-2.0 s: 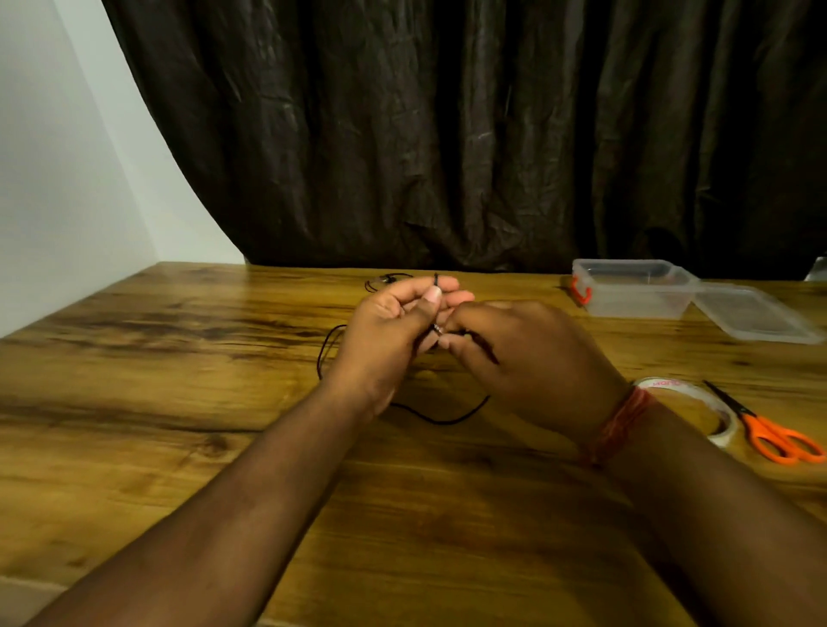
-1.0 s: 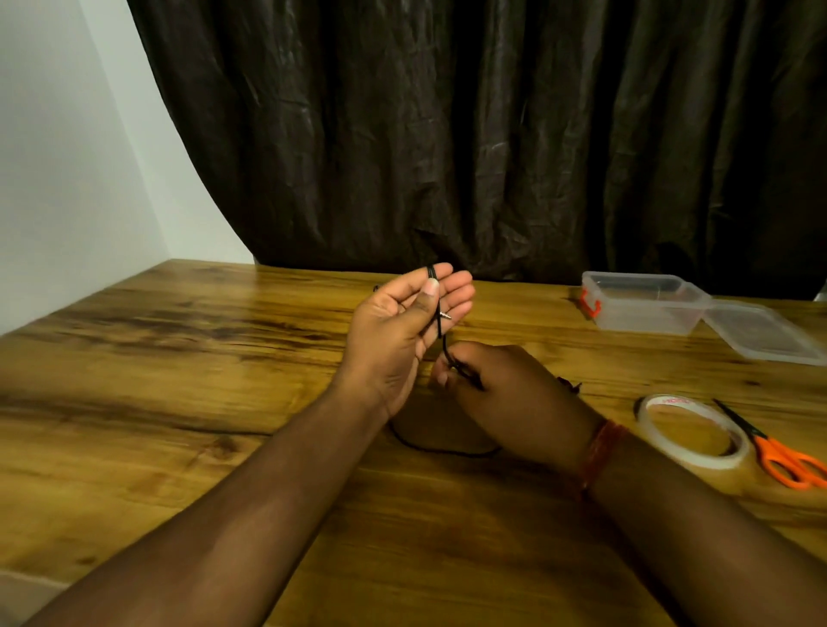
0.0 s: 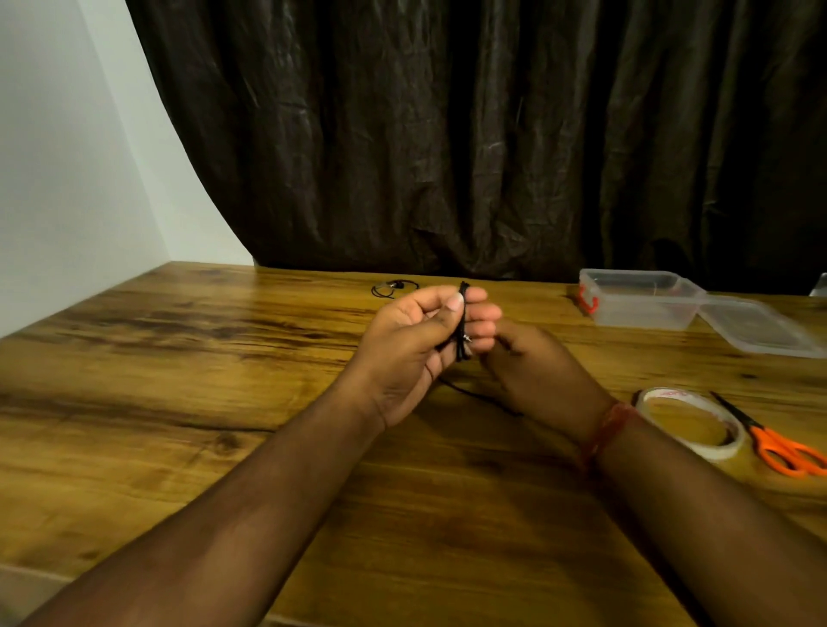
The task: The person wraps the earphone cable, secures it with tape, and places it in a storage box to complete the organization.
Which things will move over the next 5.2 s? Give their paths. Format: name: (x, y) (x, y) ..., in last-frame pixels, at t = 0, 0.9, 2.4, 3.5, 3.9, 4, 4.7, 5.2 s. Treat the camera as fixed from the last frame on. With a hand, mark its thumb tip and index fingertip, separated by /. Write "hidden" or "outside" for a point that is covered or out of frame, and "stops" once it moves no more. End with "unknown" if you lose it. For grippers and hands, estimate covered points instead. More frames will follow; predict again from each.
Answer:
black wired earphones with silver remote: (461, 327) (467, 351) (464, 335) (463, 349) (461, 330) (451, 317) (465, 351) (462, 323)
left hand: (460, 302)/(483, 295) (468, 328)/(493, 339) (460, 310)/(491, 308) (463, 329)/(490, 333) (460, 304)/(482, 295) (448, 292)/(466, 278) (466, 331)/(489, 339) (446, 289)/(469, 300)
right hand: (474, 338)/(460, 352) (492, 318)/(494, 312) (489, 319)/(478, 327) (487, 314)/(477, 307) (471, 333)/(464, 345) (457, 348)/(458, 360) (479, 333)/(483, 323) (477, 318)/(463, 328)

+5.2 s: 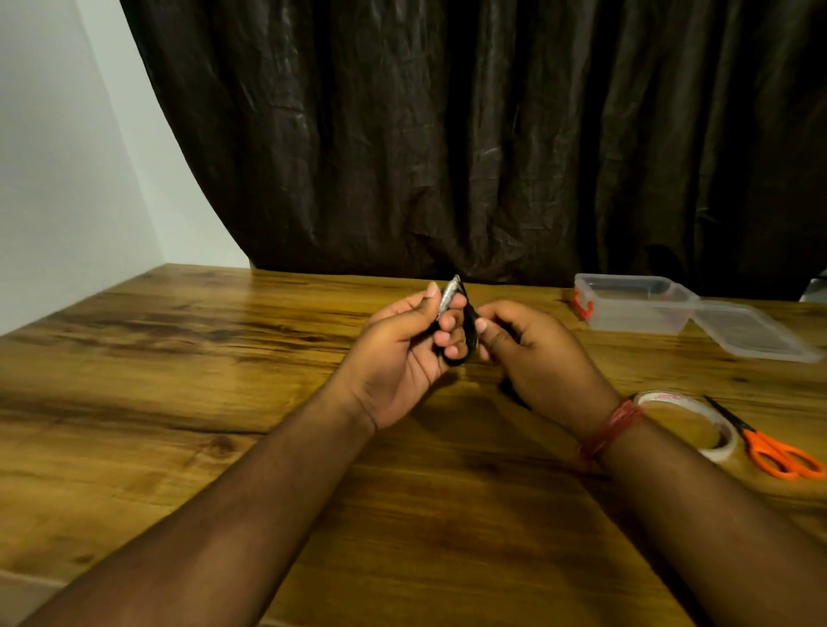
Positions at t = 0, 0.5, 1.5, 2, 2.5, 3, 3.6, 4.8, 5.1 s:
black wired earphones with silver remote: (460, 326) (432, 316) (458, 362) (459, 361) (478, 357) (478, 360) (480, 358) (490, 353) (486, 354)
left hand: (444, 292)/(467, 303) (417, 287)/(439, 277) (455, 350)/(480, 348) (460, 339)/(475, 346) (470, 340)/(471, 332) (463, 350)/(461, 334) (465, 342)/(466, 332) (469, 333)/(472, 324) (467, 333)/(462, 325)
right hand: (474, 321)/(461, 332) (439, 362)/(426, 359) (459, 372)/(445, 338) (454, 366)/(453, 332) (472, 338)/(477, 327) (474, 354)/(459, 334) (469, 346)/(467, 325) (480, 330)/(470, 310) (473, 335)/(474, 318)

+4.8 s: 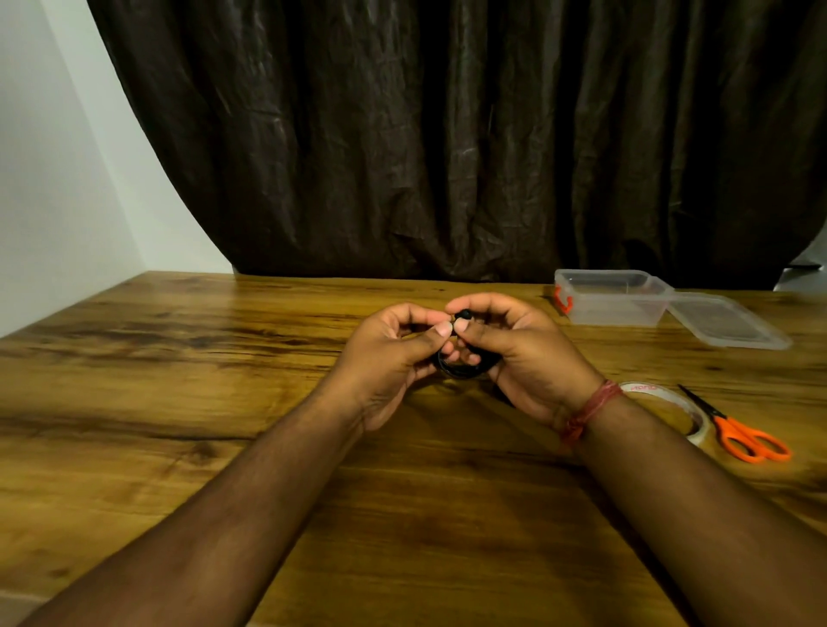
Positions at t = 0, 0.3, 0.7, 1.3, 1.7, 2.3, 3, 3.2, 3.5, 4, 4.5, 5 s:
black wired earphones with silver remote: (467, 350) (463, 352) (470, 348) (463, 354) (457, 362) (449, 367) (452, 365) (450, 370) (454, 372) (449, 362) (436, 354) (419, 329)
roll of clear tape: (659, 415) (659, 415) (659, 415) (659, 415) (659, 415) (659, 415) (659, 415) (659, 415) (659, 415) (657, 416) (521, 318) (469, 332)
left hand: (446, 331)/(449, 322) (444, 331)/(439, 324) (450, 329)/(446, 326) (444, 337)/(441, 329) (440, 345)/(436, 338) (434, 345)/(437, 340) (437, 343)/(449, 336) (436, 345)/(452, 341) (439, 356)/(456, 354) (433, 341)/(458, 341) (423, 318)/(447, 330) (453, 334)/(442, 319)
right hand: (456, 328)/(446, 308) (450, 333)/(450, 316) (455, 328)/(458, 312) (450, 337)/(451, 321) (446, 345)/(444, 332) (447, 346)/(439, 330) (450, 343)/(441, 323) (453, 344)/(443, 325) (457, 343)/(447, 325) (629, 409)/(630, 397) (511, 334)/(512, 332) (472, 349)/(464, 337)

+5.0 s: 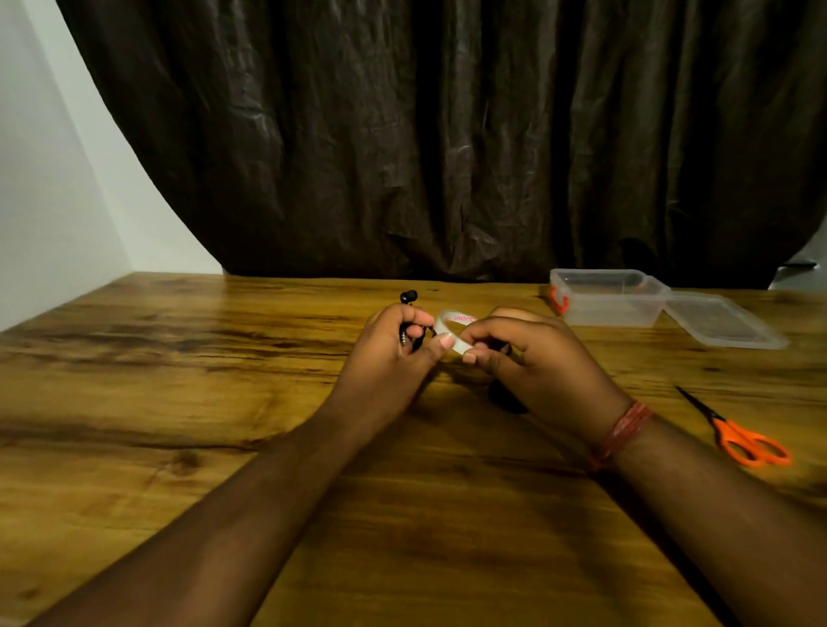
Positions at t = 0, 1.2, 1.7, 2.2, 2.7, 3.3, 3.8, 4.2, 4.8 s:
black wired earphones with silver remote: (411, 332) (409, 335) (417, 337) (406, 330) (364, 305) (374, 308) (399, 323) (402, 326) (403, 318)
roll of clear tape: (463, 335) (469, 340) (479, 328) (494, 326) (421, 349) (402, 385) (411, 407) (415, 415) (404, 405)
orange-handled scissors: (733, 432) (733, 432) (733, 432) (733, 432) (733, 432) (733, 432) (739, 437) (733, 431) (512, 306)
left hand: (446, 336)/(435, 321) (435, 333)/(440, 330) (403, 315)/(416, 318) (387, 304)/(397, 310) (339, 287)/(353, 293) (360, 289)/(371, 295) (385, 300)/(394, 300) (392, 304)/(400, 306) (386, 300)/(399, 303)
right hand: (465, 353)/(457, 340) (478, 354)/(465, 344) (511, 323)/(500, 327) (537, 323)/(526, 319) (459, 366)/(440, 358) (479, 371)/(468, 361) (760, 468)/(789, 466) (728, 438)/(753, 437) (532, 321)/(516, 312)

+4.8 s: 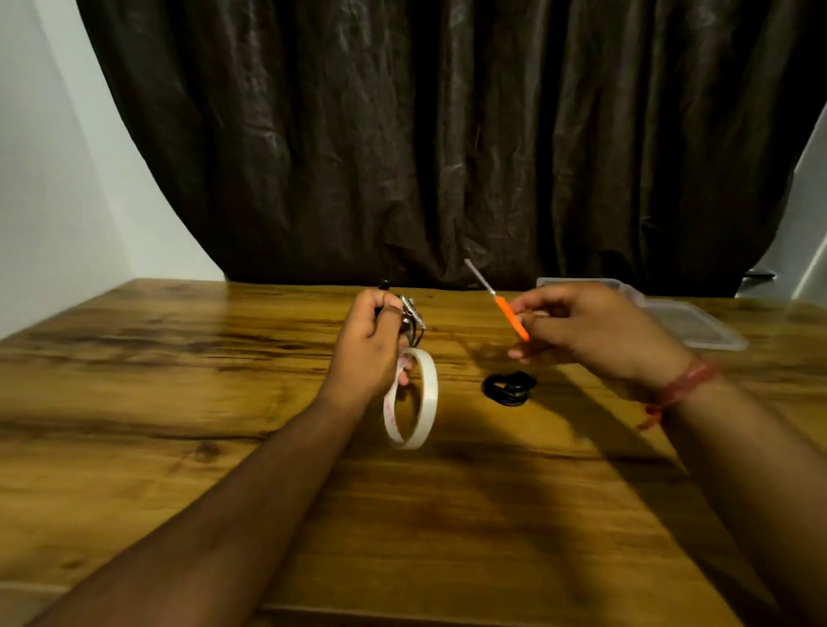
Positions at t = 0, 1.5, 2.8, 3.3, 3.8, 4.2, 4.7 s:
black wired earphones with silver remote: (408, 319) (444, 332) (433, 333) (437, 331) (423, 316) (428, 322) (440, 331)
roll of clear tape: (410, 398) (419, 429) (413, 430) (424, 432) (575, 392) (612, 402) (605, 406)
orange-handled scissors: (505, 309) (494, 404) hidden (671, 421) stops
left hand: (393, 303)/(405, 306) (435, 316)/(443, 323) (424, 313)/(436, 324) (431, 315)/(435, 321) (407, 299)/(424, 311) (414, 306)/(429, 316) (430, 317)/(440, 326)
right hand: (523, 322)/(509, 314) (521, 426)/(472, 405) unknown

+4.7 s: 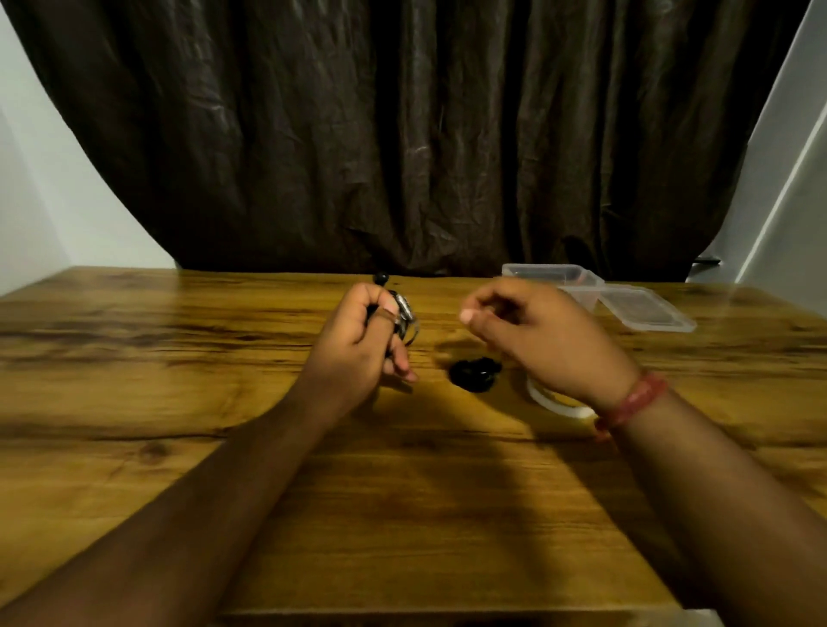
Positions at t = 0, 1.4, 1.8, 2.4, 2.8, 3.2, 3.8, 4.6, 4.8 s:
black wired earphones with silver remote: (402, 317) (420, 352) (417, 359) (432, 374) (439, 364) (439, 363) (422, 357) (411, 347) (408, 342)
left hand: (392, 303)/(402, 312) (413, 328)/(428, 332) (410, 335)/(405, 311) (441, 364)/(449, 321) (433, 343)/(433, 334) (421, 330)/(425, 335) (419, 323)/(423, 330) (403, 316)/(412, 326) (404, 310)/(404, 326)
right hand: (457, 315)/(457, 315) (422, 320)/(424, 323) (435, 326)/(432, 320) (438, 318)/(440, 320) (452, 313)/(454, 315) (455, 306)/(456, 304) (436, 339)/(431, 329) (411, 341)/(407, 329) (403, 352)/(402, 327)

